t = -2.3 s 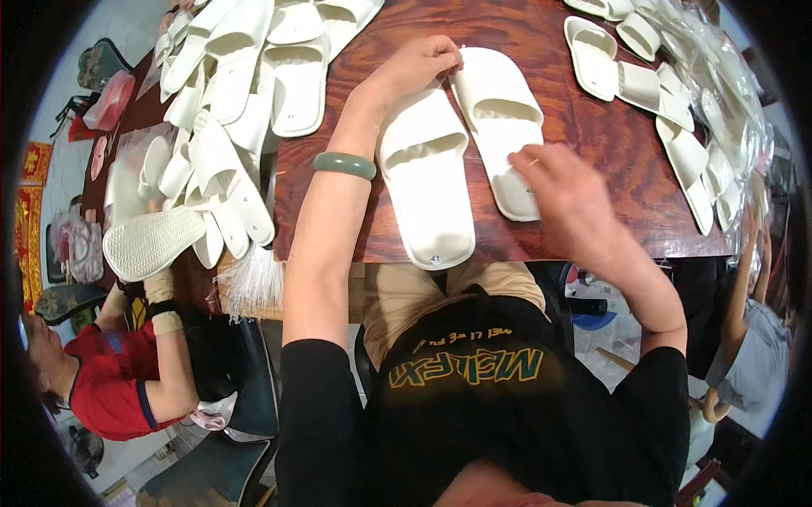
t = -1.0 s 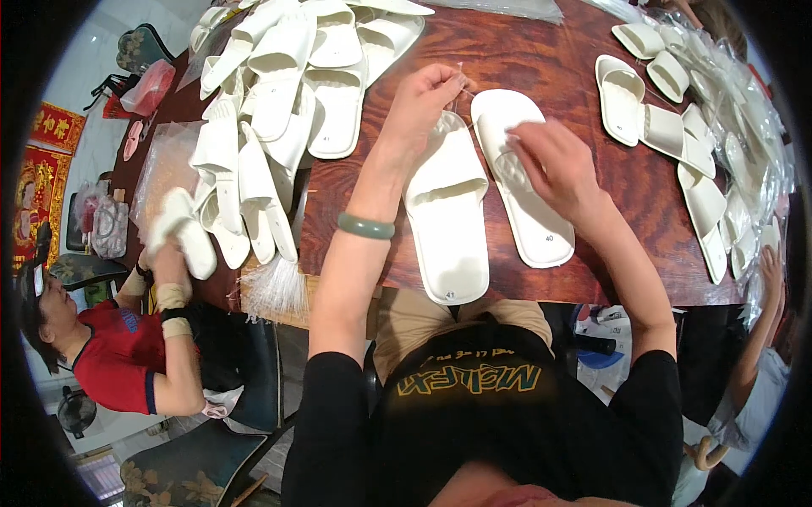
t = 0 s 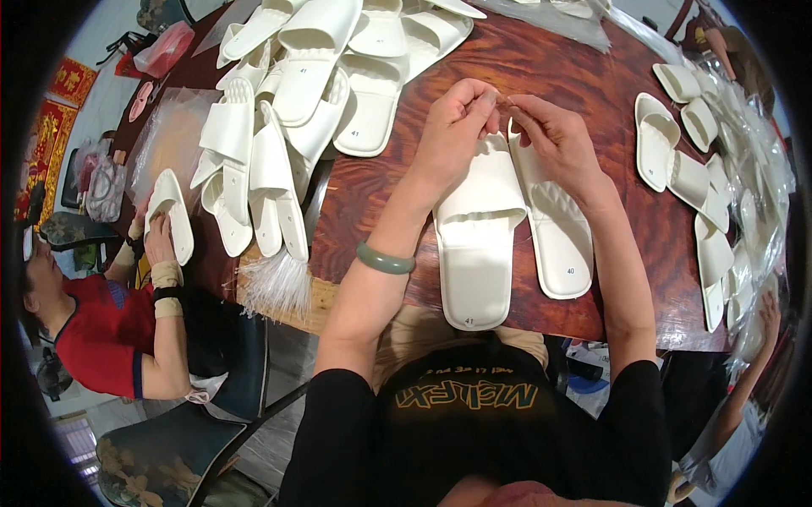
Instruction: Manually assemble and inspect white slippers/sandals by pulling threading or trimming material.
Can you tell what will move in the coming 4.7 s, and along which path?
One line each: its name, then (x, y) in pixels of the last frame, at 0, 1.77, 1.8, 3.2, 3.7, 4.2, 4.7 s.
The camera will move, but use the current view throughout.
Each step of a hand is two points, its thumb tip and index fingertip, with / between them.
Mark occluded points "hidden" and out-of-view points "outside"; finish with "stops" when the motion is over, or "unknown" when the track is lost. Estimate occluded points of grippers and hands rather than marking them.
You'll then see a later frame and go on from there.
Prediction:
white slide slipper: (477, 231) (471, 245) (471, 247) (449, 207) (255, 141) (265, 70) hidden
white slide slipper: (553, 209) (555, 219) (555, 221) (546, 198) (434, 85) (298, 10) hidden
thin clear plastic tie: (502, 103) (521, 123) (523, 124) hidden hidden hidden hidden
left hand: (494, 96)/(505, 103) (516, 134)/(514, 146) (518, 135)/(514, 148) (497, 197)/(481, 186) (343, 73)/(337, 93) (276, 47)/(279, 50) outside
right hand: (515, 115)/(505, 105) (520, 121)/(529, 125) (520, 123)/(529, 126) (573, 180)/(566, 152) (469, 49)/(450, 15) (313, 3)/outside (583, 202)/(585, 183)

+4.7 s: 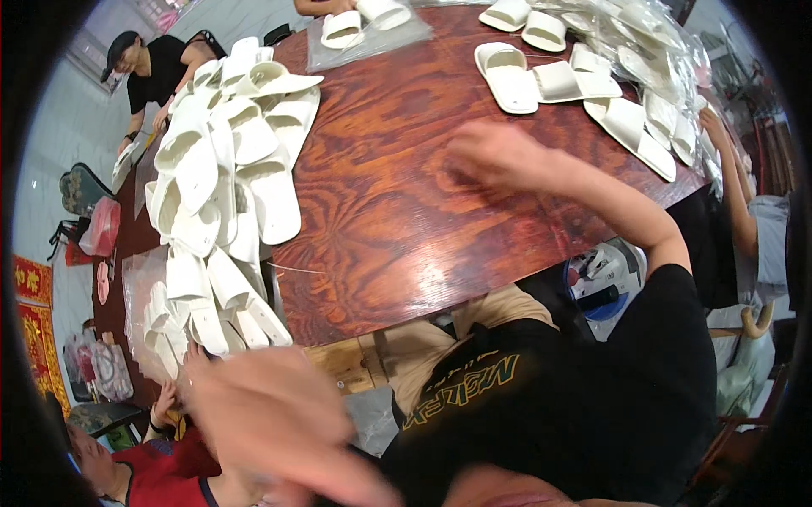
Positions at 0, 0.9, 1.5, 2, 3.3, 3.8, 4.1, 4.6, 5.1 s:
white slide slipper: (506, 76) (475, 102) (369, 227) (368, 230) (368, 238) (411, 209) (415, 214) (396, 215) (383, 227)
white slide slipper: (571, 82) (535, 127) (435, 223) (460, 166) (425, 201) stops
left hand: (294, 453)/(337, 441) (457, 96)/(441, 108) (360, 236)/(349, 262) (356, 240)/(351, 266) (308, 192)/(329, 175) (356, 153)/(354, 164) (372, 156)/(370, 164) (333, 156)/(337, 161) (344, 175)/(346, 164)
right hand: (467, 167)/(459, 152) (537, 137)/(535, 130) (436, 207)/(426, 185) (471, 137)/(450, 114) (451, 249)/(464, 267) (391, 197)/(410, 204) (389, 187)/(394, 183) (432, 202)/(438, 205) (504, 239)/(487, 217)

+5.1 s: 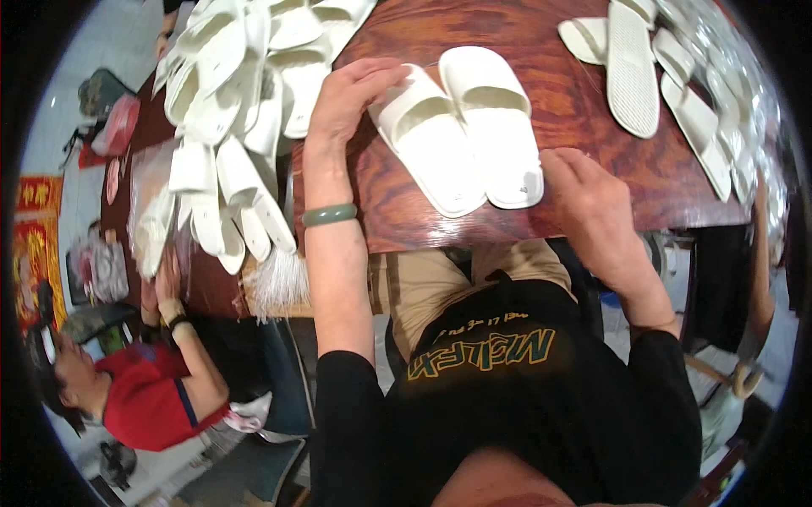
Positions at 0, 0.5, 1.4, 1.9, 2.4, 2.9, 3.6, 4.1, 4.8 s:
thin clear plastic tie: hidden (450, 52) (438, 47) (428, 37) (416, 36) (418, 42) (424, 44) (426, 42) hidden
left hand: (395, 73)/(398, 64) (444, 45)/(452, 52) (433, 39)/(440, 44) (417, 30)/(423, 36) (396, 40)/(413, 47) (396, 44)/(410, 57) (414, 52)/(423, 67) (423, 44)/(433, 64) (371, 28)/(382, 34)
right hand: (562, 187)/(552, 157) (493, 223)/(491, 209) (484, 94)/(490, 74) (439, 50)/(433, 49) (435, 35)/(429, 30) (427, 45)/(422, 39) (435, 42)/(429, 38) (437, 46)/(430, 41) (449, 30)/(443, 30)

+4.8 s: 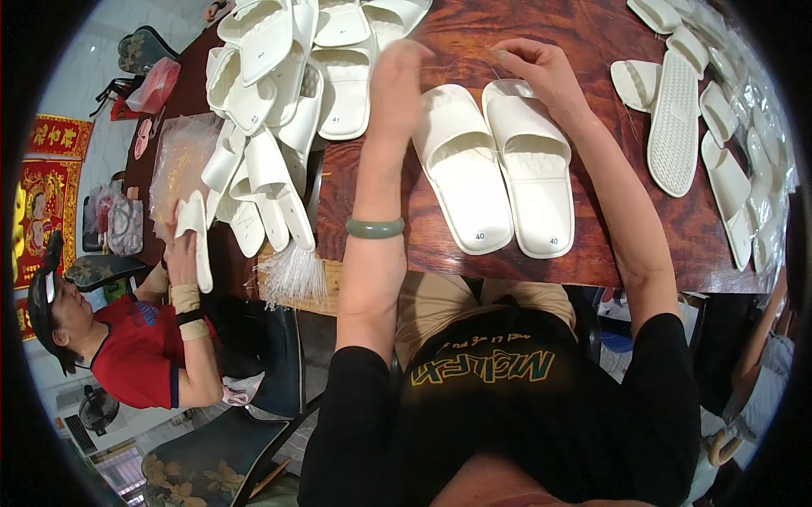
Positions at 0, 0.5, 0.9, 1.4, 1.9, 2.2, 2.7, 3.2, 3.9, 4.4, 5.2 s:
white slide slipper: (462, 169) (462, 169) (453, 153) (243, 187) (233, 103) (220, 117) (222, 141) (222, 141) (222, 141) hidden hidden
white slide slipper: (530, 167) (530, 167) (522, 160) (267, 189) (260, 83) (245, 107) (246, 136) stops
white slide slipper: (674, 123) (674, 123) (674, 123) (674, 123) (674, 123) (674, 123) (668, 121) (580, 150) (586, 139) (452, 143) (441, 161)
white slide slipper: (638, 85) (638, 85) (638, 85) (638, 85) (638, 85) (638, 85) (638, 85) (638, 85) (614, 82) (546, 88) (518, 165)
white slide slipper: (726, 196) (726, 196) (726, 196) (726, 196) (726, 196) (726, 196) (726, 196) (671, 176) (682, 189) stops
left hand: (420, 42)/(430, 48) (418, 467)/(417, 444) (498, 131)/(481, 149) (213, 175)/(230, 172) (231, 95)/(233, 87) (221, 113)/(219, 110) (221, 192)/(191, 181) (537, 197)/(530, 137) (557, 162)/(553, 105) (458, 163)/(413, 139) (419, 164)/(396, 165)
right hand: (500, 54)/(493, 52) (510, 57)/(507, 59) (521, 48)/(514, 54) (520, 59)/(516, 63) (515, 62)/(512, 66) (509, 63)/(508, 62) (667, 132)/(683, 114) (627, 148)/(626, 117) (622, 81)/(628, 89) (568, 75)/(555, 79) (544, 140)/(555, 114)

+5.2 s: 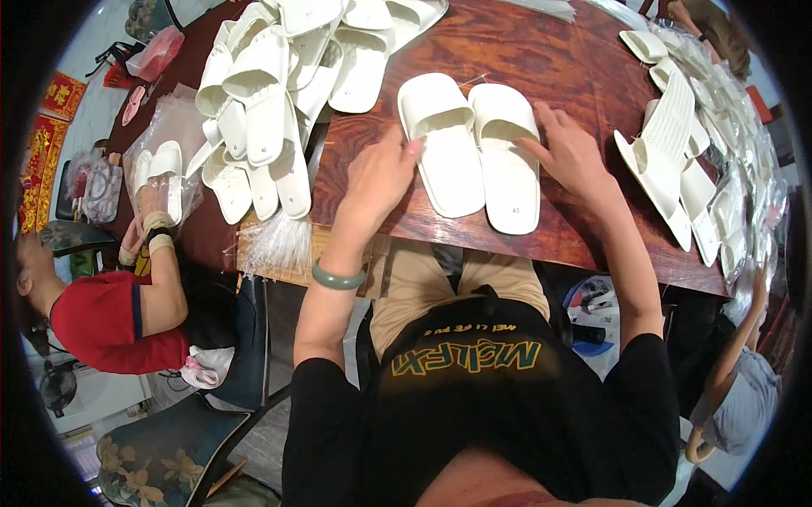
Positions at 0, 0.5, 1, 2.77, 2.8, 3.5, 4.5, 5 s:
white slide slipper: (441, 143) (438, 143) (446, 147) (447, 155) (447, 154) (451, 172) (458, 168) (458, 168)
thin clear plastic tie: hidden (413, 154) hidden hidden hidden (484, 79) hidden hidden
left hand: (422, 141)/(397, 143) (429, 124)/(474, 132) (417, 62)/(416, 66) (446, 79)/(442, 65) (446, 77)/(442, 63) (474, 83)/(472, 95) (497, 88)/(496, 96) (509, 100)/(510, 108)
right hand: (534, 135)/(545, 114) (500, 248)/(481, 254) (510, 191)/(494, 201) (447, 152)/(434, 155) (449, 158)/(435, 161) (541, 228)/(539, 199) (515, 158)/(505, 146) (514, 157)/(505, 144)

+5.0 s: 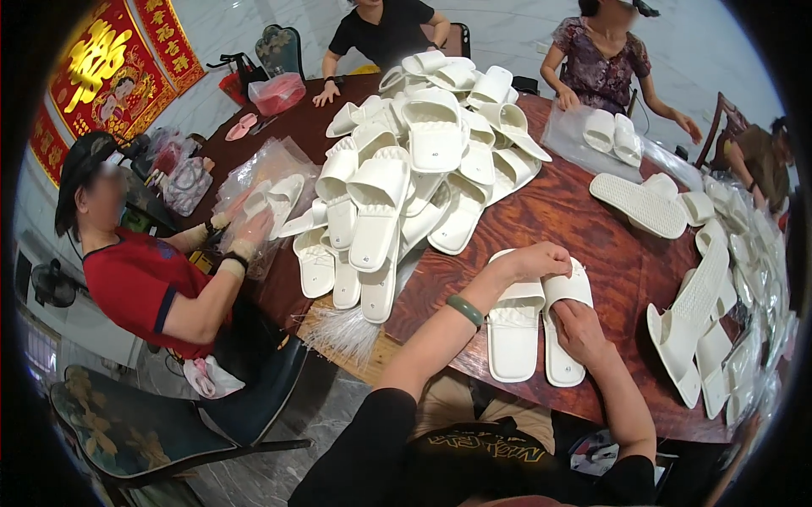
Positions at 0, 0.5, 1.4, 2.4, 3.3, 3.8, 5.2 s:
thin clear plastic tie: hidden hidden (555, 227) (573, 234) (563, 238) (563, 237) (568, 247)
left hand: (569, 270)/(568, 277) (561, 269)/(562, 273) (552, 232)/(556, 233) (559, 231)/(563, 236) (559, 229)/(562, 234) (557, 230)/(562, 234) (566, 244)/(565, 243)
right hand: (560, 319)/(555, 308) (550, 325)/(547, 313) (551, 250)/(547, 245) (580, 245)/(573, 239) (566, 250)/(561, 250) (568, 250)/(563, 249) (570, 253)/(568, 253)

